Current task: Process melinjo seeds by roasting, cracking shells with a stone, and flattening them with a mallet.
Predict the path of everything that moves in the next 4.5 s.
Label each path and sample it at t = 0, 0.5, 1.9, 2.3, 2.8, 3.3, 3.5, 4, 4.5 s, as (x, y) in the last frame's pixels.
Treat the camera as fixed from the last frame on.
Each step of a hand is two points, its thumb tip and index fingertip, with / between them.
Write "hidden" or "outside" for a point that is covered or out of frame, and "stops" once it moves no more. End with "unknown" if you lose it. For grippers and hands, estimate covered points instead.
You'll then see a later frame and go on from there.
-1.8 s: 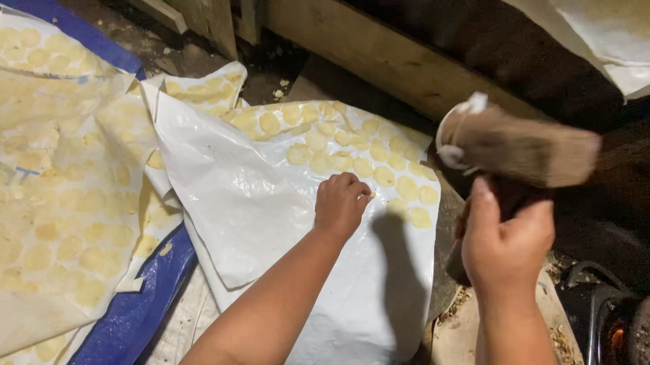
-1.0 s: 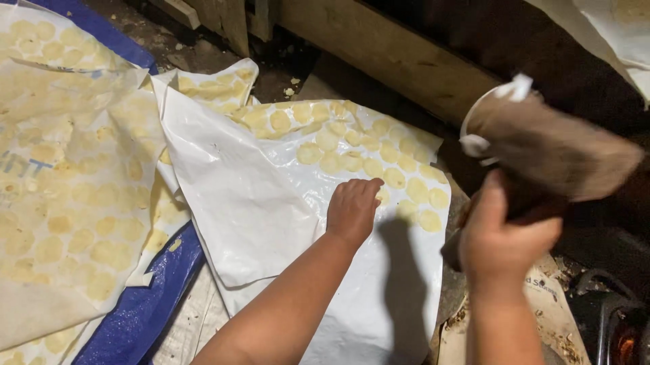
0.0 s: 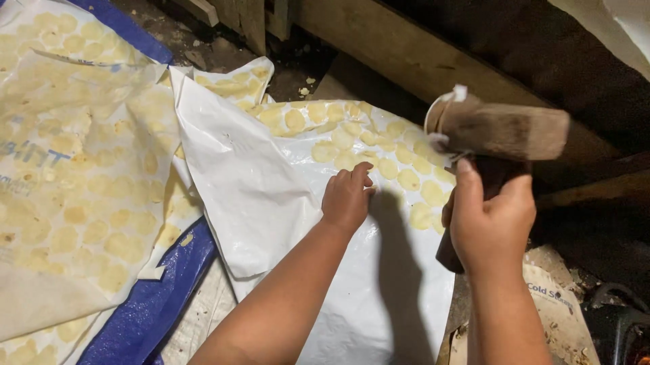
mallet with brown handle: (493, 152) (413, 190) (389, 275) (382, 275) (416, 263) (393, 230) (381, 241) (389, 282) (389, 282)
white plastic sheet with flattened chips: (310, 223) (310, 223) (310, 223) (328, 210) (335, 205) (284, 220) (288, 222) (281, 212) (273, 209)
left hand: (368, 190)/(369, 169) (346, 206)/(352, 197) (339, 157)/(342, 143) (381, 158)/(366, 126) (382, 149)/(363, 107) (184, 281)/(200, 241) (178, 184)/(177, 183) (138, 106)/(101, 112) (125, 107)/(125, 110)
right hand: (466, 166)/(481, 175) (394, 207)/(413, 216) (388, 302)/(413, 294) (399, 298)/(412, 276) (426, 279)/(442, 281) (399, 265)/(413, 255) (385, 276)/(400, 258) (472, 190)/(479, 196) (448, 150)/(453, 152)

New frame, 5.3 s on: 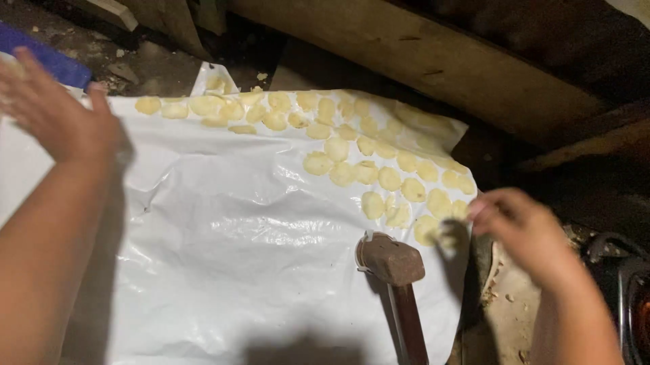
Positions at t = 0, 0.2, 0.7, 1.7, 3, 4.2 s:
mallet with brown handle: (396, 282) (391, 268) (405, 249) (447, 283) stops
white plastic sheet with flattened chips: (249, 223) (249, 238) (265, 229) (564, 344) stops
left hand: (91, 86)/(12, 53) (291, 179)/(277, 132) (328, 174)/(325, 129) outside outside/(549, 340) (574, 361)/(561, 313)
right hand: (477, 206)/(476, 200) (385, 301)/(406, 276) (396, 274)/(412, 257) outside outside outside

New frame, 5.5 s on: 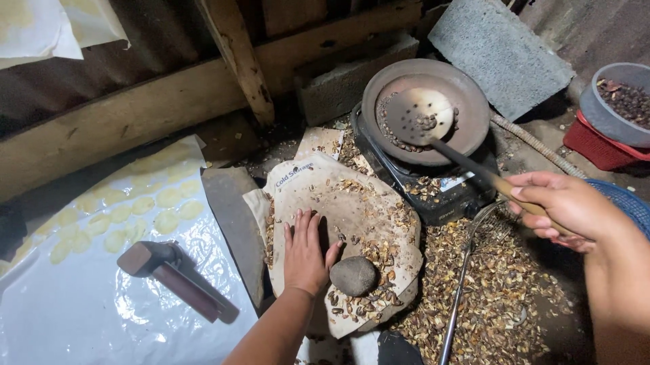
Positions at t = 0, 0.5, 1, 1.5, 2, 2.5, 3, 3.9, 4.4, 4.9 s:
perforated ladle: (445, 148) (448, 140) (449, 140) (443, 142) (439, 141) (371, 197) (500, 96) (460, 116) (440, 133) (440, 133)
round grey stone: (353, 276) (353, 276) (353, 276) (353, 276) (353, 276) (353, 276) (353, 276) (353, 276) (348, 276) (342, 230)
handful of melinjo seeds: (424, 123) (420, 118) (423, 118) (420, 122) (412, 126) (334, 226) hidden hidden (325, 240) (325, 240)
left hand: (340, 241)/(316, 215) (341, 241)/(316, 215) (341, 241)/(315, 215) (342, 241)/(316, 216) (341, 241)/(316, 216) (343, 242)/(306, 208) (326, 239)/(317, 215) (321, 240)/(319, 221) (321, 237)/(316, 230) (317, 244)/(315, 234)
right hand: (522, 195)/(504, 185) (520, 187)/(506, 180) (521, 192)/(508, 182) (519, 196)/(505, 184) (515, 199)/(503, 187) (494, 282)/(473, 251) (537, 170)/(543, 151) (497, 192)/(500, 171) (351, 298)/(330, 270) (336, 236)/(336, 213)

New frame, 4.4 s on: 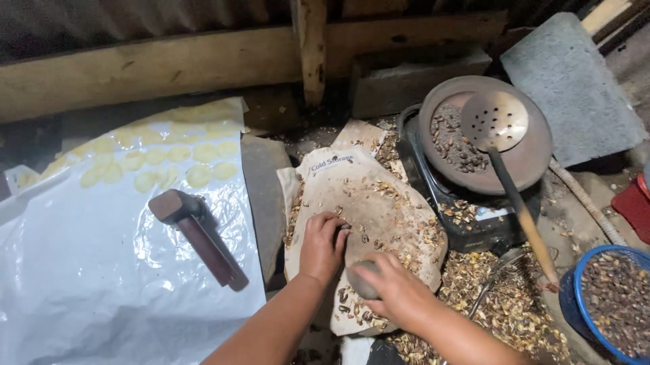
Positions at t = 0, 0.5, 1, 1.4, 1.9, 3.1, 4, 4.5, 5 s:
round grey stone: (364, 278) (368, 231) (374, 229) (369, 236) (345, 234) (351, 221) (336, 234) (350, 239) (326, 230)
handful of melinjo seeds: (355, 233) (355, 233) (355, 233) (347, 234) (331, 238) (333, 241) (319, 242) (331, 249) (308, 242)
left hand: (346, 232)/(343, 224) (340, 237)/(340, 227) (342, 238)/(339, 233) (344, 236)/(340, 232) (331, 240)/(331, 227) (328, 247)/(318, 225) (320, 246)/(320, 235) (319, 243)/(318, 235) (313, 242)/(313, 236)
right hand: (364, 301)/(350, 268) (364, 236)/(368, 212) (366, 235)/(376, 219) (362, 245)/(372, 225) (345, 248)/(344, 224) (348, 230)/(354, 205) (336, 245)/(335, 222) (347, 249)/(354, 229) (328, 242)/(325, 220)

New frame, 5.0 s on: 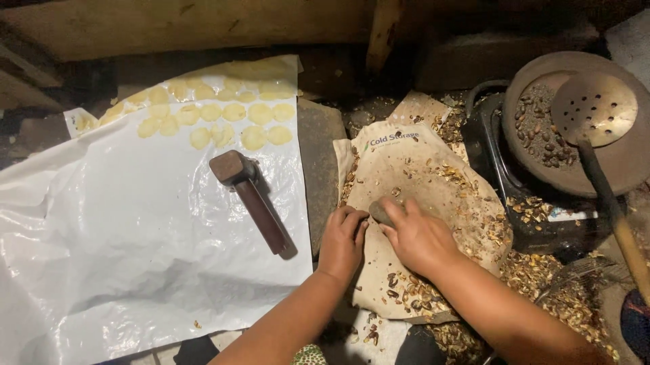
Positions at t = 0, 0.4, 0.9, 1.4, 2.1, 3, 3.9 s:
round grey stone: (383, 212) (397, 200) (404, 196) (388, 203) (444, 210) stops
handful of melinjo seeds: (366, 223) (387, 228) (387, 228) (387, 228) (387, 228) (381, 227) (366, 236)
left hand: (367, 222)/(367, 216) (372, 213)/(372, 210) (376, 213)/(370, 188) (379, 218)/(371, 208) (369, 216)/(369, 215) (356, 209)/(373, 210) (355, 215)/(372, 214)
right hand: (386, 225)/(384, 201) (394, 204)/(401, 186) (404, 206)/(408, 182) (388, 212)/(394, 192) (394, 242)/(397, 238) (388, 226)/(385, 223) (400, 236)/(400, 228)

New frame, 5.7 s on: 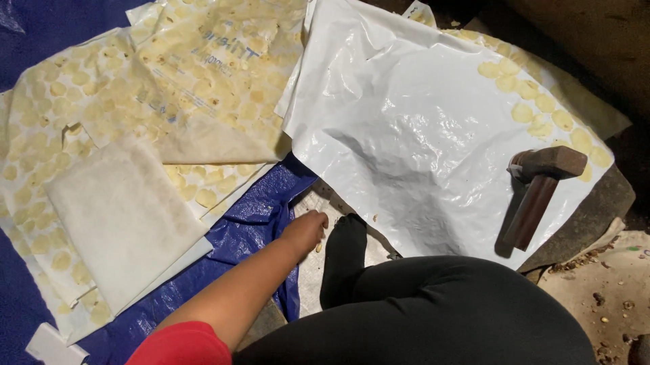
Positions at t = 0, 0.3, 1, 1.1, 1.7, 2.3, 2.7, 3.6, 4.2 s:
mallet with brown handle: (541, 186) (541, 186) (541, 186) (544, 172) (525, 192) (521, 114) outside (561, 87) (509, 81)
handful of melinjo seeds: hidden hidden (453, 162) (445, 157) hidden hidden (496, 107) (475, 88) hidden
left hand: (321, 235)/(323, 226) (321, 247)/(322, 246) (460, 157)/(460, 160) (458, 148)/(462, 153) (491, 97)/(499, 93) (480, 96)/(482, 96) (498, 106)/(496, 102) (475, 88)/(474, 88) (455, 84)/(458, 79)

